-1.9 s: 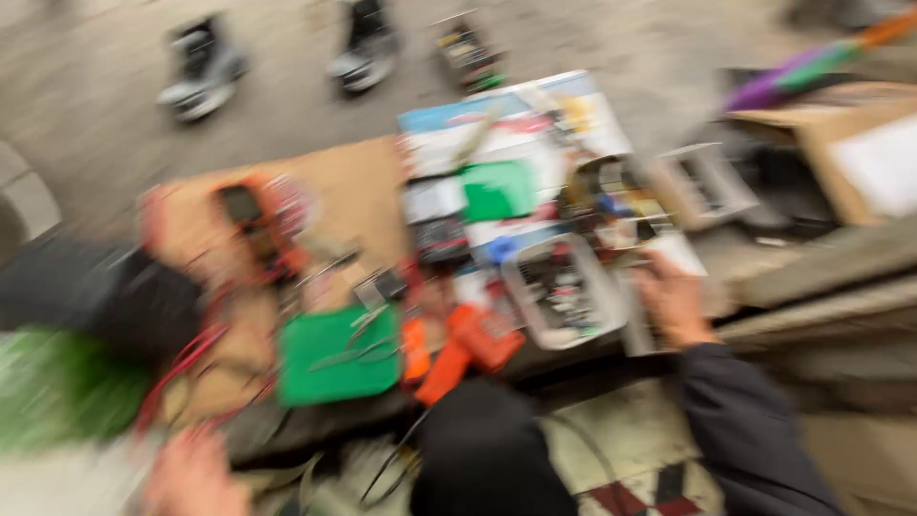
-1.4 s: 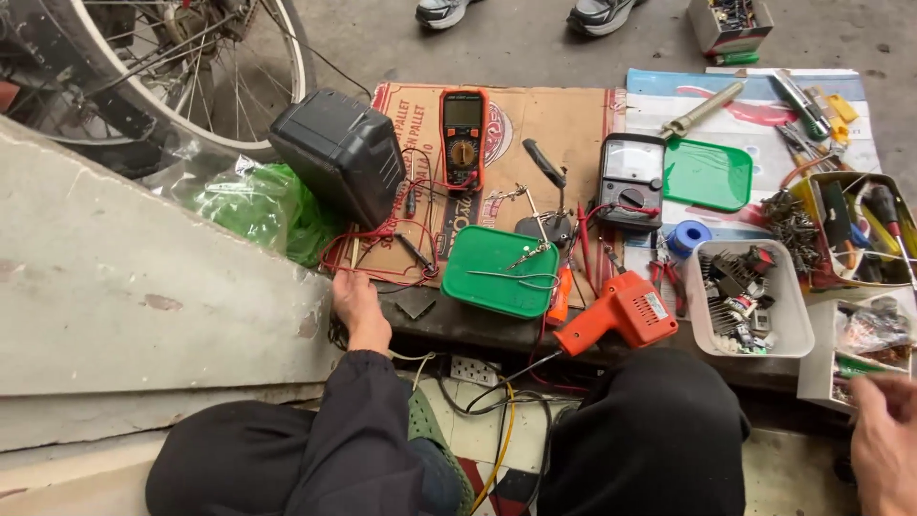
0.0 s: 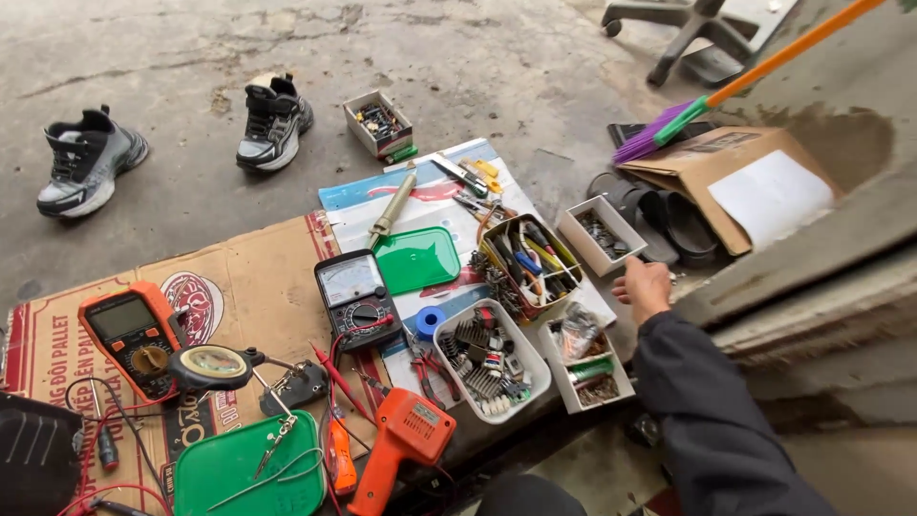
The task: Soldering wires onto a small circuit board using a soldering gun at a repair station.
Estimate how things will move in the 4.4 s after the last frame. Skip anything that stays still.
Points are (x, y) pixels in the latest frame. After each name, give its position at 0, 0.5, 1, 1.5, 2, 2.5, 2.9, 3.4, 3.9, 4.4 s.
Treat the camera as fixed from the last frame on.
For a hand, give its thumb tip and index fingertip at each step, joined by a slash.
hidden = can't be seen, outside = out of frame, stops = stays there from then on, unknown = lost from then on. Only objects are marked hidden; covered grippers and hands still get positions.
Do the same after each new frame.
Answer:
white rectangular box of dark components: (600, 235) (601, 226) (547, 318) (485, 351) (493, 356) stops
right hand: (626, 261)/(632, 270) (629, 260)/(633, 268) (585, 359)/(587, 347) (511, 395)/(548, 358) (434, 506)/(427, 506) outside outside outside stops

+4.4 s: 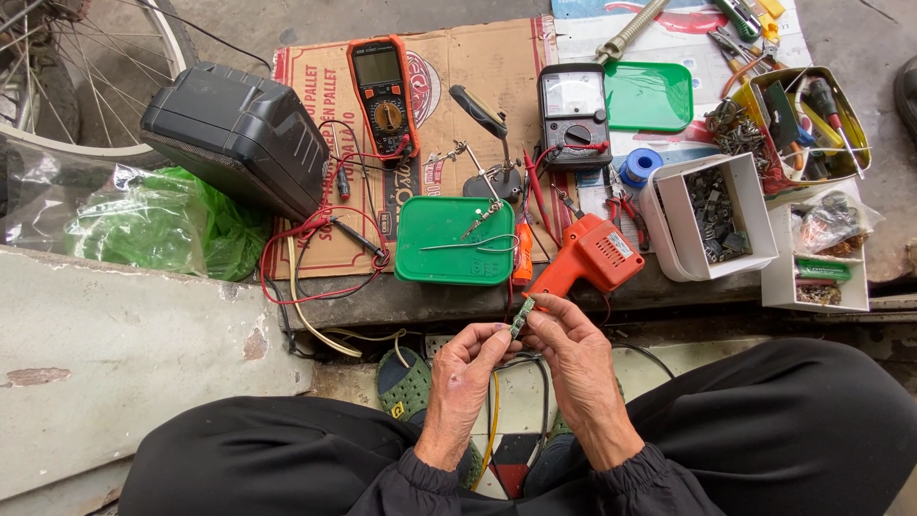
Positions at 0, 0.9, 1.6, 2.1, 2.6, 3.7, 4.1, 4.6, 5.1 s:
small green circuit board: (520, 318) (520, 318) (519, 319) (511, 321) (494, 316) (356, 304) (392, 299) (412, 311) (418, 318)
looped piece of solder wire: (471, 244) (471, 244) (471, 244) (471, 244) (471, 244) (442, 275) (428, 290) (438, 320) (442, 326)
left hand: (505, 335)/(514, 330) (504, 336)/(514, 329) (503, 336)/(515, 328) (496, 330)/(493, 296) (504, 322)/(511, 303) (337, 320)/(355, 301) (370, 313)/(390, 297) (386, 310)/(406, 301) (393, 307)/(413, 311)
right hand: (533, 316)/(530, 300) (531, 317)/(529, 300) (532, 317)/(529, 301) (538, 313)/(534, 305) (529, 316)/(530, 304) (441, 229)/(446, 241) (440, 313)/(438, 307) (450, 334)/(443, 321) (455, 331)/(442, 321)

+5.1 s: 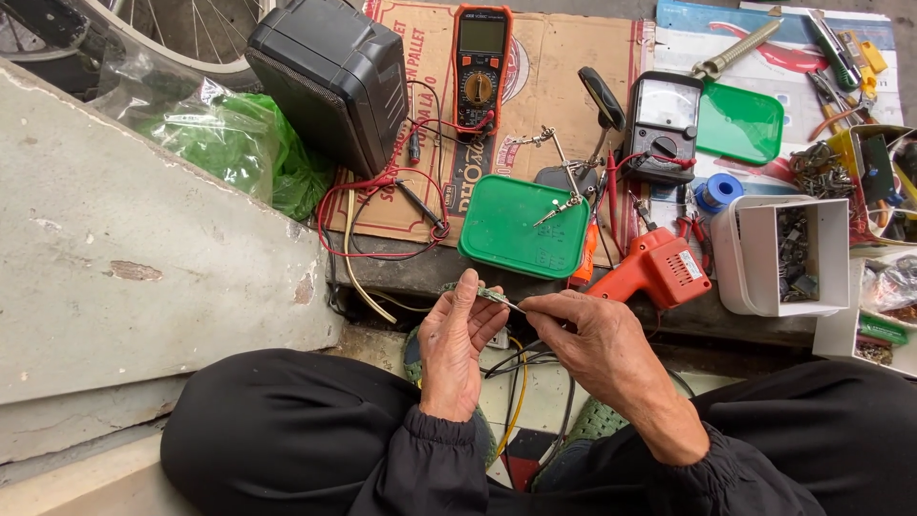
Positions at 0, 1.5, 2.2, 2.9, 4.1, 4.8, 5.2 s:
small green circuit board: (489, 294) (492, 302) (493, 306) (495, 307) (475, 237) (466, 229) (461, 232)
looped piece of solder wire: (514, 307) (520, 313) (521, 316) (522, 320) hidden (511, 231) (526, 237)
left hand: (469, 278)/(481, 286) (473, 284)/(491, 286) (474, 285)/(495, 288) (482, 282)/(495, 288) (487, 215)/(480, 241) (470, 227)/(472, 226) (465, 231)/(465, 223)
right hand: (533, 313)/(517, 302) (541, 320)/(523, 307) (542, 323)/(524, 310) (539, 329)/(525, 315) (512, 257)/(504, 254) (496, 233)/(490, 231) (499, 241)/(488, 236)

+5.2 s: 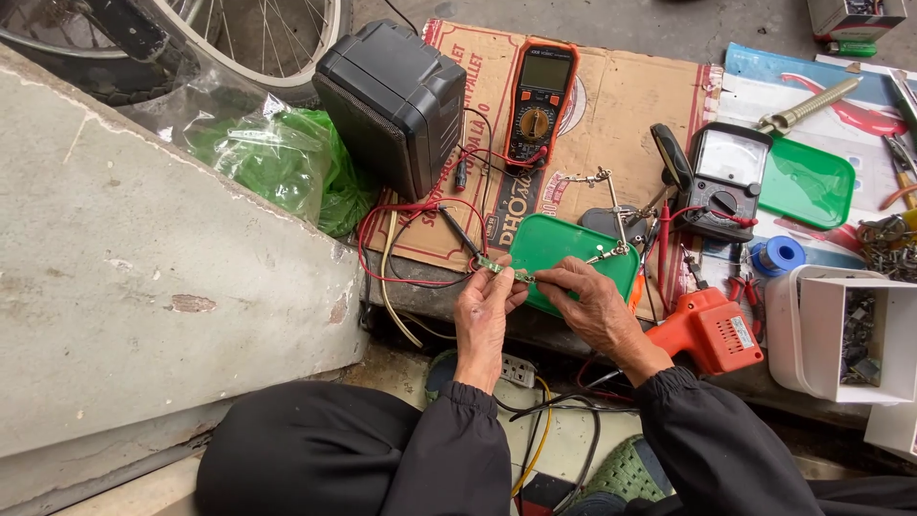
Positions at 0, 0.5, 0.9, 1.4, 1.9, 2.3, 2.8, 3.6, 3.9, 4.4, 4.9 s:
looped piece of solder wire: (573, 287) (604, 294) (604, 294) (545, 285) (574, 293) (572, 292) (563, 290) (561, 287) (561, 287) (567, 290) (575, 291)
orange soldering gun: (706, 331) (706, 331) (706, 331) (706, 331) (705, 329) (718, 332) outside outside outside outside (855, 416)
left hand: (509, 271)/(508, 261) (507, 275)/(505, 262) (508, 274)/(504, 270) (507, 274)/(502, 271) (506, 276)/(503, 270) (503, 276)/(496, 267) (496, 274)/(485, 276) (496, 270)/(481, 274) (497, 271)/(482, 274) (503, 271)/(487, 274) (505, 276)/(498, 271)
right hand: (543, 285)/(532, 278) (534, 290)/(528, 282) (535, 288)/(529, 282) (546, 289)/(540, 273) (677, 353)/(675, 357) (682, 318)/(673, 325) outside outside outside outside (778, 420)/(771, 420)

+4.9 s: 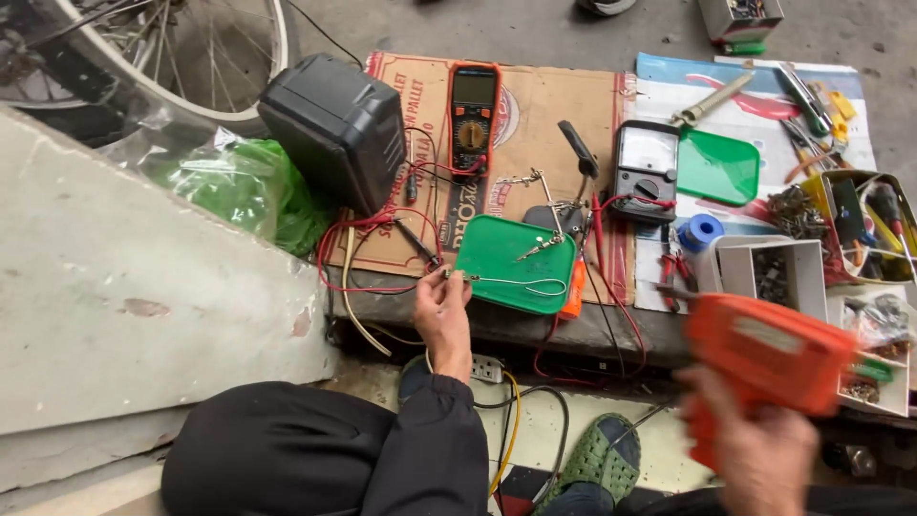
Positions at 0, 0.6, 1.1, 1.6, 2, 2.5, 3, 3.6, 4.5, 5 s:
looped piece of solder wire: (521, 282) (498, 281) hidden hidden hidden hidden hidden hidden hidden hidden
orange soldering gun: (759, 358) (553, 311) (544, 311) stops
right hand: (698, 371)/(695, 373) (524, 342)/(524, 346) (518, 343)/(519, 342) (514, 341)/(515, 341) (515, 342)/(518, 334) (515, 341)/(520, 337) stops

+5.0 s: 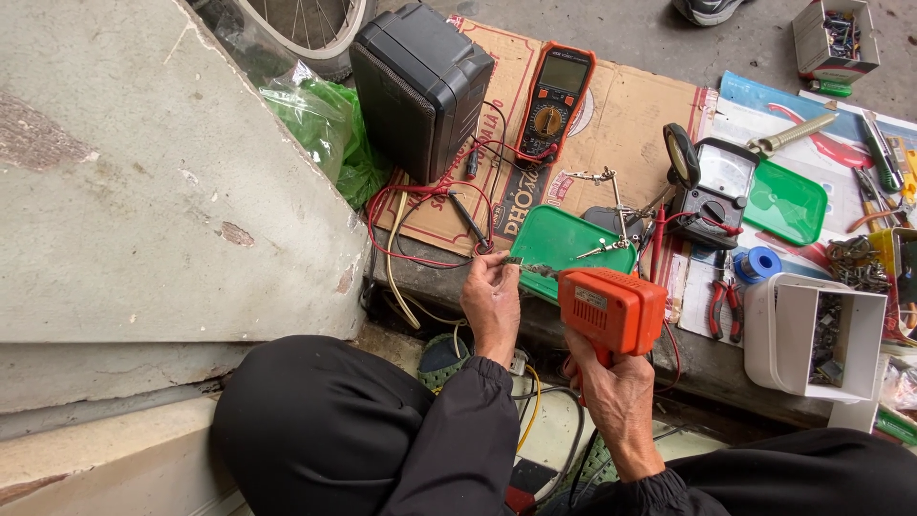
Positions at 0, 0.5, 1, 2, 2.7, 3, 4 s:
orange soldering gun: (610, 311) (609, 311) (604, 311) (607, 313) (610, 311) (612, 311) (768, 367)
right hand: (572, 338)/(571, 340) (571, 338)/(569, 338) (569, 339)/(572, 329) (568, 339)/(570, 338) (573, 334)/(570, 341) (572, 336)/(572, 335) (719, 366)/(719, 355)

